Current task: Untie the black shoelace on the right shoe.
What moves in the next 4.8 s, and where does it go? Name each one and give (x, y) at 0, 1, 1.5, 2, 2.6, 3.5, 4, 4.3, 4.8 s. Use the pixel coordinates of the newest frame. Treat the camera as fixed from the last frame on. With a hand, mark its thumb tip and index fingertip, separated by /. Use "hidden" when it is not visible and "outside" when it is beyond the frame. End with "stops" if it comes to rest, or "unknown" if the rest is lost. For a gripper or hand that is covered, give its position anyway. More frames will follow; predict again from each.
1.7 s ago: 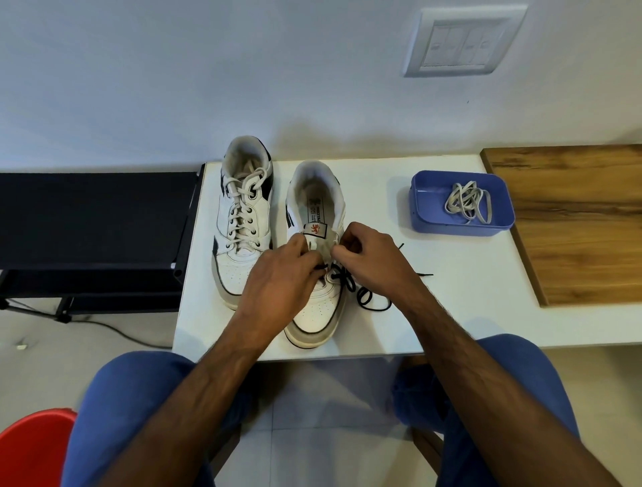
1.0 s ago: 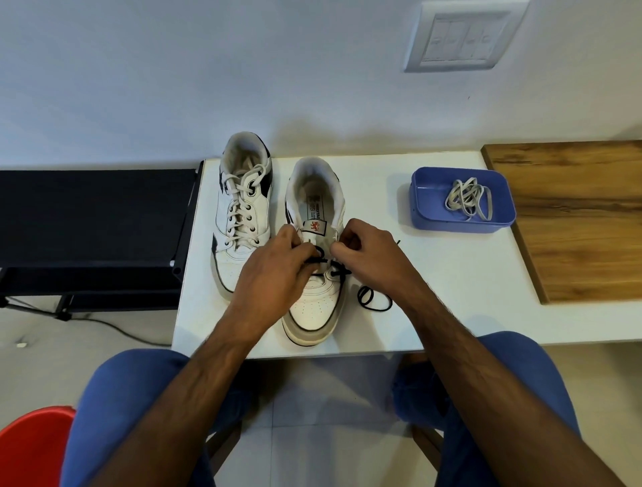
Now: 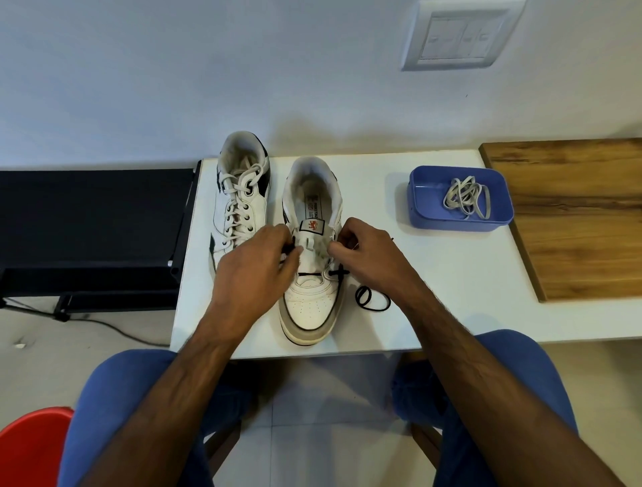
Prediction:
black shoelace: (326, 273) (336, 272) (318, 271) (327, 266) (350, 267) (329, 270) (276, 250) (320, 268) (297, 253)
left hand: (297, 244)/(285, 247) (316, 270)/(309, 250) (321, 272)/(319, 273) (329, 270)/(317, 258) (319, 280)/(322, 269) (332, 273)/(328, 258) (254, 211)/(259, 216) (333, 273)/(327, 253) (289, 231)/(295, 230)
right hand: (325, 239)/(341, 246) (325, 240)/(340, 255) (333, 240)/(346, 252) (343, 236)/(351, 246) stops

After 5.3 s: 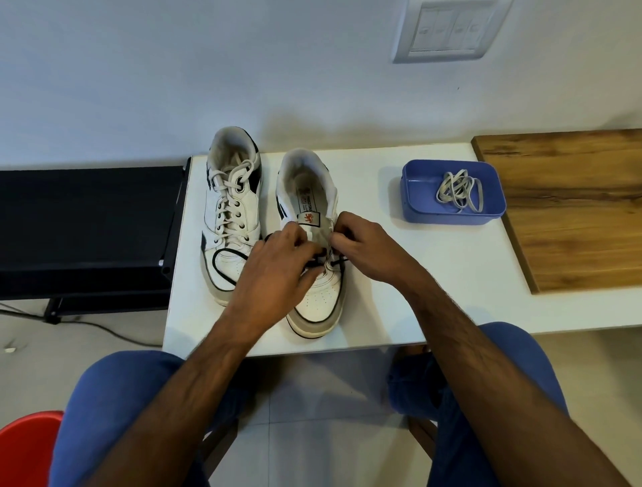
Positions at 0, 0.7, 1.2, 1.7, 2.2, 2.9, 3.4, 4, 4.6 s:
black shoelace: (313, 262) (293, 262) (302, 251) (306, 229) (341, 266) (296, 267) (316, 264) (305, 269) (286, 267)
left hand: (319, 269)/(315, 251) (298, 268)/(292, 266) (316, 252)/(321, 248) (280, 244)/(306, 203) (295, 275)/(272, 275) (273, 233)/(260, 244) (301, 274)/(282, 276) (301, 278)/(282, 273) (296, 254)/(273, 259)
right hand: (328, 232)/(337, 241) (324, 238)/(331, 245) (323, 241)/(337, 248) (305, 249)/(295, 238) (352, 230)/(345, 251) (324, 225)/(329, 247) (333, 226)/(338, 215) (329, 219)/(340, 223) (330, 223)/(341, 228)

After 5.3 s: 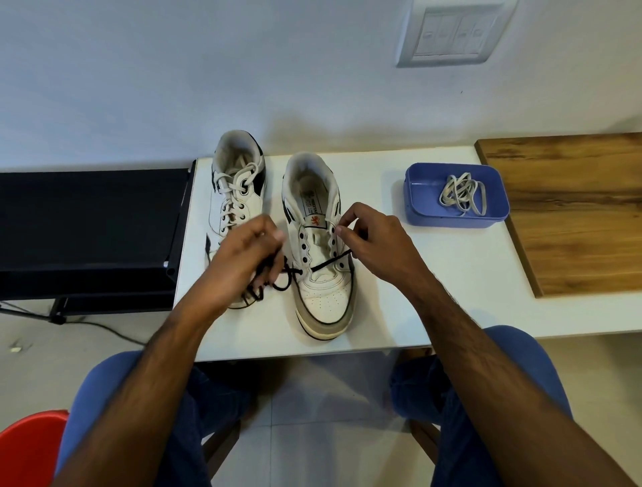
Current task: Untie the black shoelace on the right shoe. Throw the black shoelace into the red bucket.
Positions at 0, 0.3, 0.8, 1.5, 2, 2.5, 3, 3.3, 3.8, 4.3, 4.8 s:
black shoelace: (281, 273) (289, 271) (275, 279) (266, 279) (249, 248) (218, 157) hidden hidden outside outside outside
left hand: (289, 238)/(276, 254) (307, 274)/(292, 277) (295, 249)/(282, 260) (272, 254)/(280, 260) (245, 206)/(253, 199) (140, 108)/(160, 148) unknown
right hand: (337, 226)/(340, 228) (336, 227)/(341, 230) (337, 227)/(342, 229) (339, 228)/(342, 230) (260, 294)/(255, 244) (242, 165)/(230, 194) unknown

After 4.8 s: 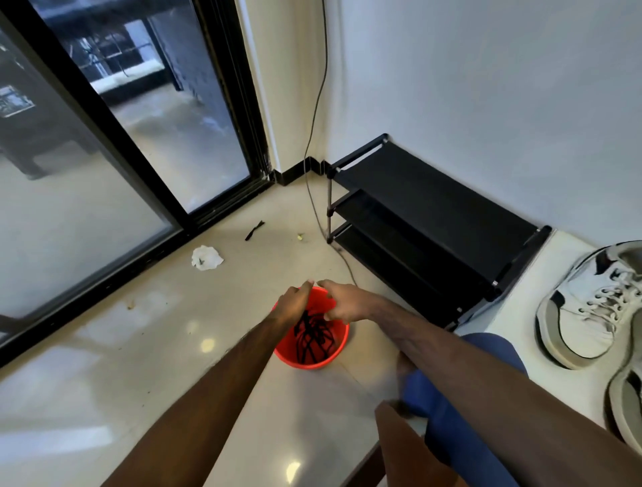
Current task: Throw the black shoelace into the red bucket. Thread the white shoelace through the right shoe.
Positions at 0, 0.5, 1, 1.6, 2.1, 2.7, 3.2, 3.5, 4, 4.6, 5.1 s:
left hand: (312, 278)/(309, 299) (390, 268)/(384, 236) outside outside outside outside outside outside outside outside outside
right hand: (329, 316)/(320, 289) (394, 282)/(391, 241) outside outside outside outside outside outside outside outside outside

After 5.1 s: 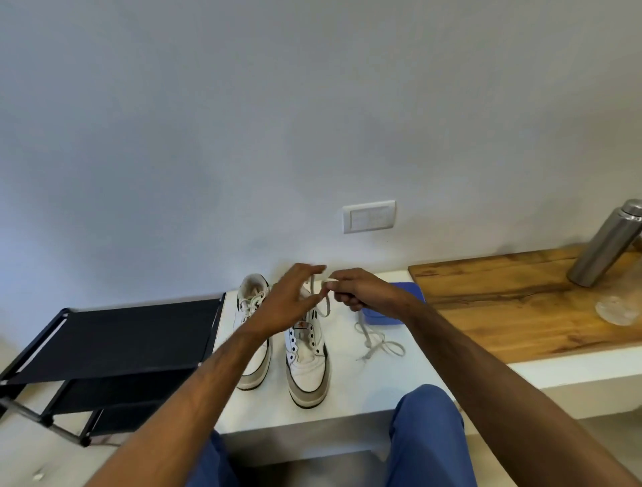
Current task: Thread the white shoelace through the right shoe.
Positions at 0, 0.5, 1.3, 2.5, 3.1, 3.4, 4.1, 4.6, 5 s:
white shoelace: (359, 321) (348, 269) (331, 266) (355, 360) (361, 338) (359, 340) stops
left hand: (321, 294)/(324, 271) (222, 262)/(239, 259) (272, 258)/(282, 265) (299, 327)/(308, 314) (289, 357)/(298, 336) (287, 357)/(292, 344) (288, 361)/(287, 350) (289, 364)/(290, 341) (290, 367)/(287, 356)
right hand: (329, 283)/(326, 296) (360, 268)/(367, 283) (355, 269)/(350, 278) (303, 323)/(306, 339) (306, 344)/(303, 344) (304, 353)/(300, 351) (298, 353)/(293, 354) stops

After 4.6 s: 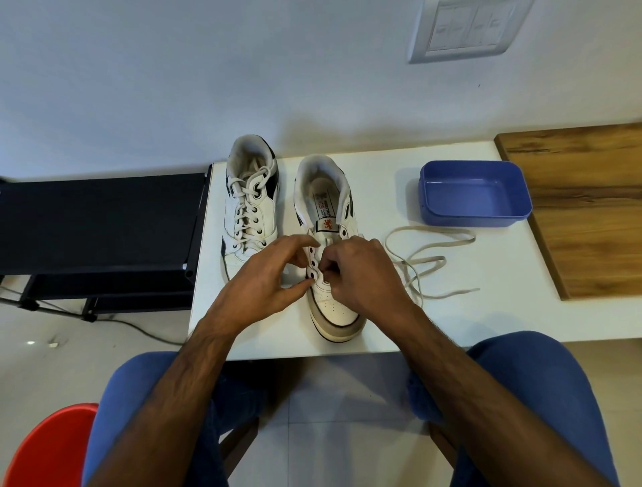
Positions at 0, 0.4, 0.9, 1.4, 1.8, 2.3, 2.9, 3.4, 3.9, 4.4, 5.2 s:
white shoelace: (423, 261) (423, 262) (421, 260) (411, 262) (417, 261) (409, 261) (404, 262) (397, 261) (398, 261) (312, 266) (322, 268)
left hand: (312, 284)/(314, 251) (313, 288)/(308, 272) (315, 281)/(310, 274) (227, 215)/(228, 226) (319, 274)/(309, 262) (287, 245)/(283, 259) (318, 266)/(302, 269) (280, 227)/(269, 254) (312, 273)/(301, 275) (312, 263)/(304, 263) (295, 266)/(294, 259)
right hand: (327, 270)/(316, 269) (325, 272)/(317, 269) (323, 271)/(321, 248) (316, 276)/(323, 246) (310, 270)/(322, 244) (319, 277)/(323, 245) stops

